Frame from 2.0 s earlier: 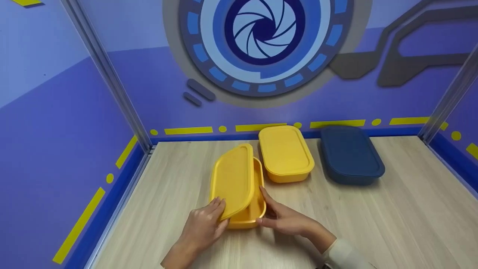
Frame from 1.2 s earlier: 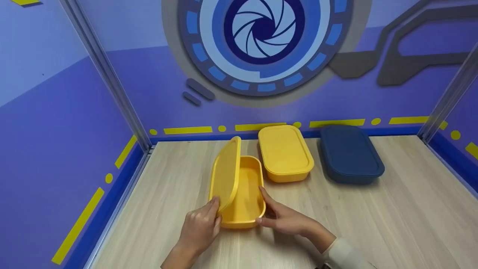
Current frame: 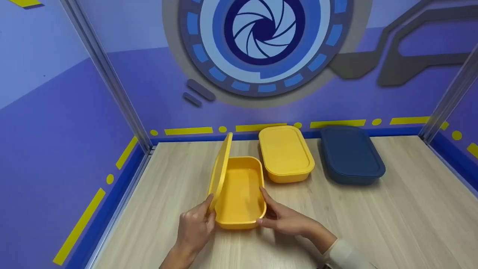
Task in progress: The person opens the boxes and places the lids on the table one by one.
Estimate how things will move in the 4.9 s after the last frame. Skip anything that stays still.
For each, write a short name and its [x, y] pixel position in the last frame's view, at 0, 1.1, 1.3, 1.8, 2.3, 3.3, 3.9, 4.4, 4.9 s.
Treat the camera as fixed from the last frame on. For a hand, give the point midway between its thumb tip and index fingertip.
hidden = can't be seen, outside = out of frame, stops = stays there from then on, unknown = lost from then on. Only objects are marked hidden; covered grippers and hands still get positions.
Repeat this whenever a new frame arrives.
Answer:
yellow plastic lid: [220, 172] [203, 173] [199, 173] [191, 176] [186, 177] [177, 182] [176, 185] stops
left hand: [216, 204] [206, 202] [202, 200] [195, 199] [183, 196] [168, 200] [165, 204] [167, 208] [169, 212]

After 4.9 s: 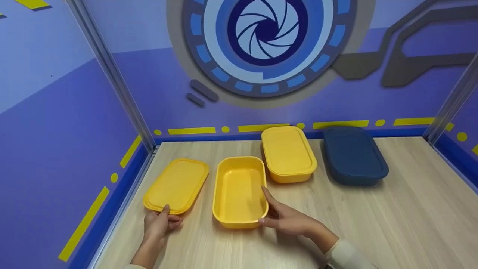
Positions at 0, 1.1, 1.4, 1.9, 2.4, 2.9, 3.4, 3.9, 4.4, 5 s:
yellow plastic lid: [176, 186] [166, 186] [165, 186] [167, 184] [166, 182] [166, 179] [167, 176] [168, 172] [168, 169] [170, 165]
left hand: [171, 210] [163, 212] [162, 213] [166, 212] [162, 208] [163, 202] [163, 199] [163, 195] [164, 192] [170, 191]

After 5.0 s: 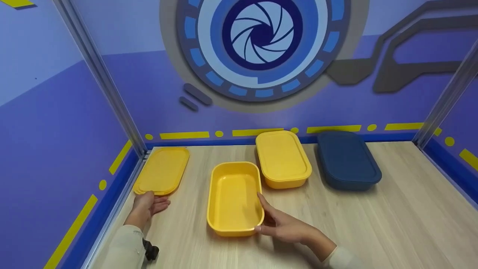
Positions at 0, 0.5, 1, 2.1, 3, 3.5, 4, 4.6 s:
left hand: [162, 198] [160, 197] [161, 198] [161, 197] [163, 197] [163, 195] [163, 196] [200, 198]

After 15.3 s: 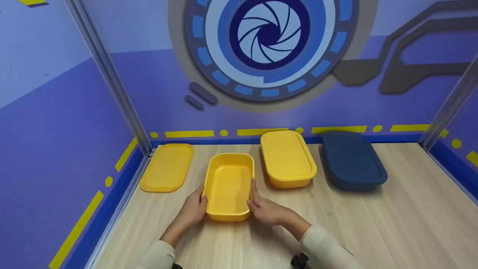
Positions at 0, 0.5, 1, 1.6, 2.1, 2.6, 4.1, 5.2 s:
yellow plastic box base: [229, 187] [229, 187] [228, 186] [228, 187] [226, 185] [224, 184] [223, 182] [220, 180]
left hand: [211, 191] [210, 191] [210, 191] [210, 191] [207, 189] [207, 188] [204, 185] [201, 183]

